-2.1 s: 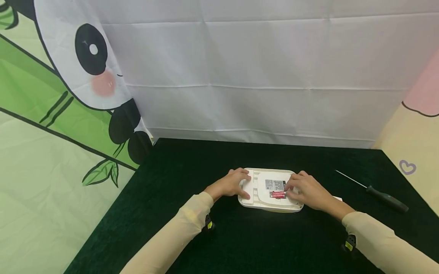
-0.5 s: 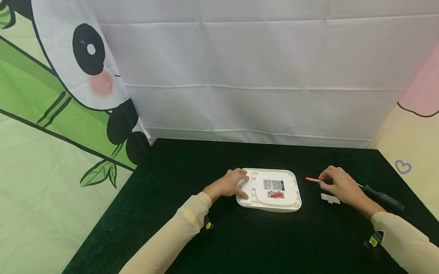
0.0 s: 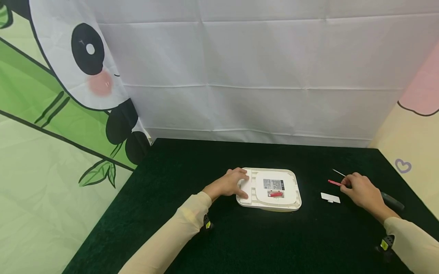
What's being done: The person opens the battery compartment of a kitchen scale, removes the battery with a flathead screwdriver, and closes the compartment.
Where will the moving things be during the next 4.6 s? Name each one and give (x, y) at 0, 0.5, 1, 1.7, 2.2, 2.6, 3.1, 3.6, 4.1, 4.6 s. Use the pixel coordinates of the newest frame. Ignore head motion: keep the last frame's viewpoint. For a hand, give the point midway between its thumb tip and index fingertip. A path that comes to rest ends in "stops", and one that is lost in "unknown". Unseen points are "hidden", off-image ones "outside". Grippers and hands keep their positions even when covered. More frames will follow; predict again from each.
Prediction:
right hand: (333, 186) (331, 185) (295, 185) (273, 194) (274, 196) (274, 196) (274, 197) (274, 196) (272, 199) (281, 197)

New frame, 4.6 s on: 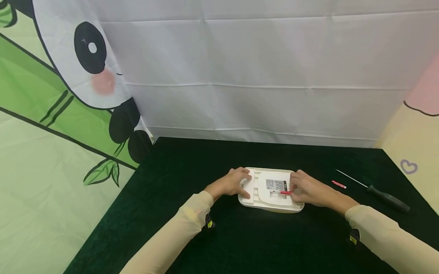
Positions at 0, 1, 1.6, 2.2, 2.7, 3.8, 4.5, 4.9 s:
red battery: (286, 193) (337, 182) stops
white battery cover: hidden (333, 195) (333, 195) (333, 195) (333, 194) (281, 189) (277, 190) (278, 191)
right hand: (285, 194) (335, 186) (336, 187) (329, 200) (331, 198) (279, 194) (274, 195) (274, 196)

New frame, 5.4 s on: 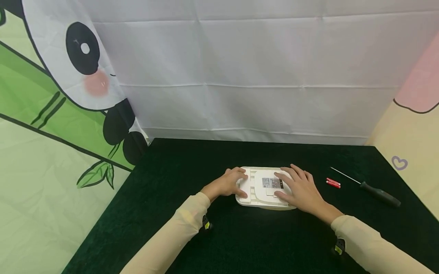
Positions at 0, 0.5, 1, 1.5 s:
left hand: (242, 186) (242, 185) (231, 183) (233, 183)
right hand: (268, 183) (273, 179) (293, 183) (291, 186)

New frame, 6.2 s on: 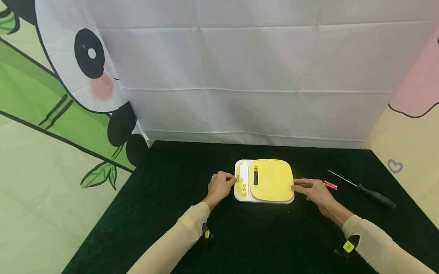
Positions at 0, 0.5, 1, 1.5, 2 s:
right hand: (285, 183) (284, 190) (284, 192) (282, 196) (281, 197)

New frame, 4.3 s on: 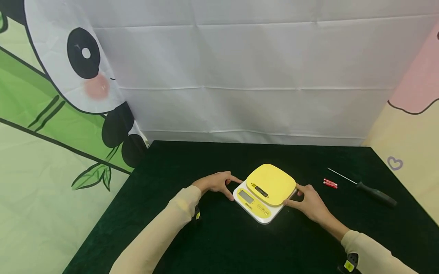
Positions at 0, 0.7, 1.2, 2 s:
yellow and white kitchen scale: (265, 193) (264, 196) (261, 201) (263, 201)
left hand: (232, 190) (234, 200) (234, 213) (237, 215)
right hand: (282, 192) (279, 190) (273, 190) (274, 189)

